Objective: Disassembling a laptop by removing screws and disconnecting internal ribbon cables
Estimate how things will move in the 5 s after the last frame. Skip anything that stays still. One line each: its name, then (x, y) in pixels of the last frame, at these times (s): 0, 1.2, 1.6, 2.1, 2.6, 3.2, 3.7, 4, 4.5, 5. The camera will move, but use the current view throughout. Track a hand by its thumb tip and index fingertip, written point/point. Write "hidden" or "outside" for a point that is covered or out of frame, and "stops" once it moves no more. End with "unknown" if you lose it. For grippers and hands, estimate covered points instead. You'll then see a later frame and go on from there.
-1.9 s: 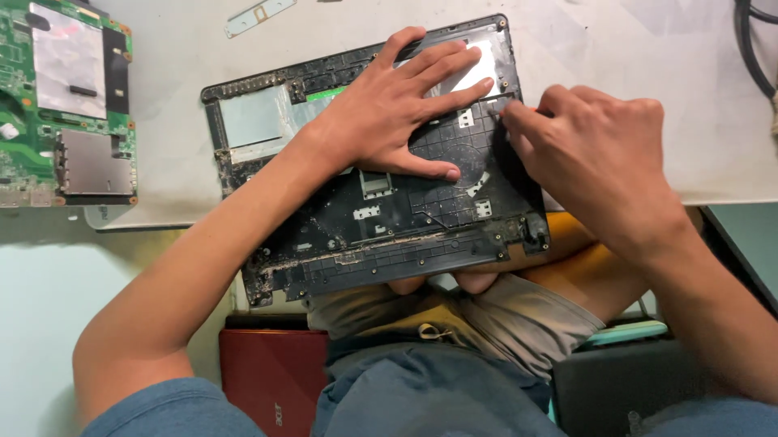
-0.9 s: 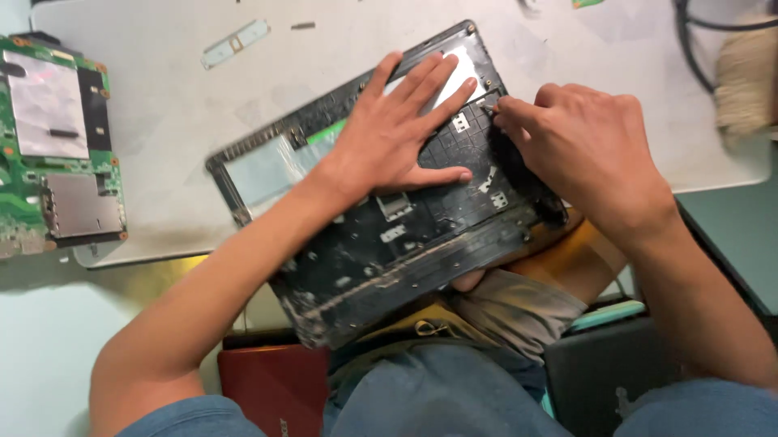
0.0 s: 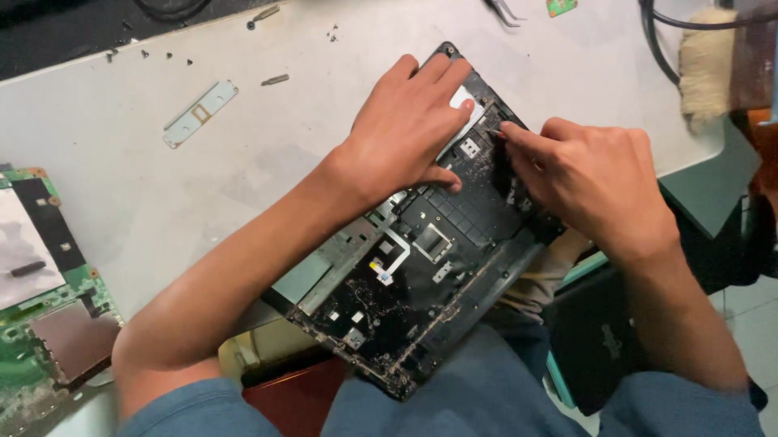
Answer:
orange and black screwdriver: (500, 135) (492, 136) (495, 140) (489, 137) (489, 137) (490, 138) (495, 147) (501, 144) (538, 95) (538, 98)
right hand: (510, 149)/(505, 133) (504, 156)/(498, 134) (503, 160)/(501, 136) (497, 153)/(494, 135) (495, 154)/(493, 134) (498, 156)/(499, 137) (506, 162)/(501, 142) (508, 156)/(504, 140) (524, 102)/(508, 129) (515, 115)/(497, 124)

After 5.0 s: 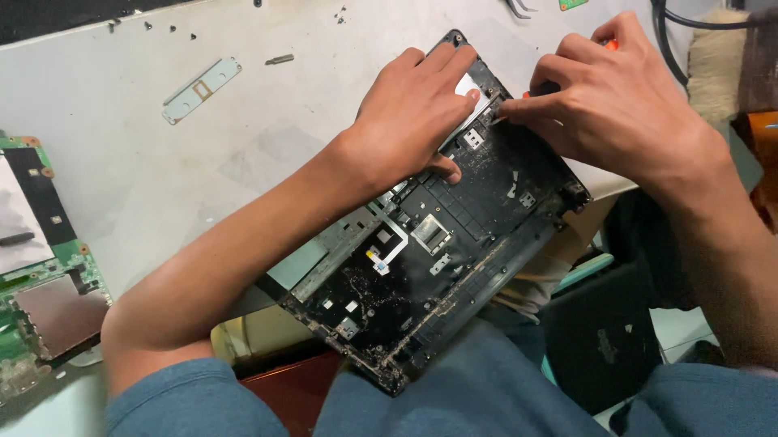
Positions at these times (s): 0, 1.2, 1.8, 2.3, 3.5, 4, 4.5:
black laptop top case: (417, 216) (417, 214) (414, 214) (401, 204) (449, 166) stops
orange and black screwdriver: (547, 87) (549, 107) (535, 94) (557, 103) (596, 102) stops
left hand: (456, 179)/(456, 104) (454, 179)/(457, 102) (456, 178)/(453, 105) (444, 171)/(479, 106) (528, 148)/(539, 89) (526, 150)/(555, 80) (527, 148)/(562, 75)
right hand: (523, 105)/(504, 114) (544, 94)/(527, 110) (516, 109)/(499, 116) (538, 116)/(535, 98) (608, 109)/(600, 101) (603, 115)/(600, 102) (599, 107)/(598, 98)

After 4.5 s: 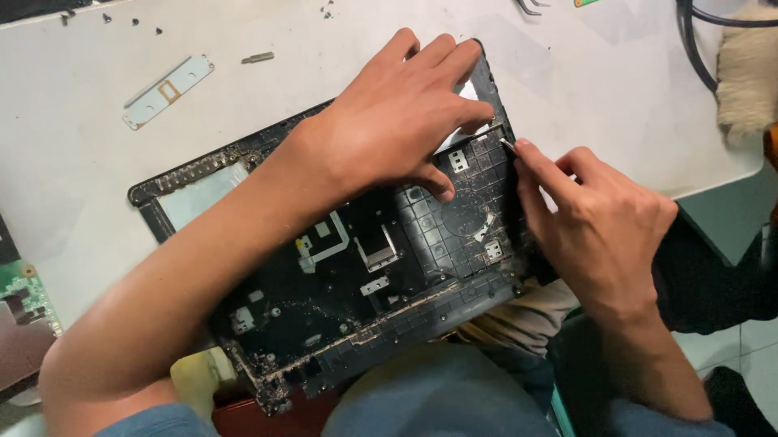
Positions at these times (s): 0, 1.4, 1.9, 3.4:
black laptop top case: (353, 226) (355, 225) (357, 225) (361, 270)
orange and black screwdriver: (512, 148) (510, 139) (504, 146) (445, 134)
left hand: (446, 199)/(476, 118) (452, 199)/(458, 129) (456, 191)/(455, 135) (424, 195)/(407, 94)
right hand: (519, 154)/(515, 145) (515, 151)/(513, 142) (510, 159)/(519, 163) (450, 145)/(449, 121)

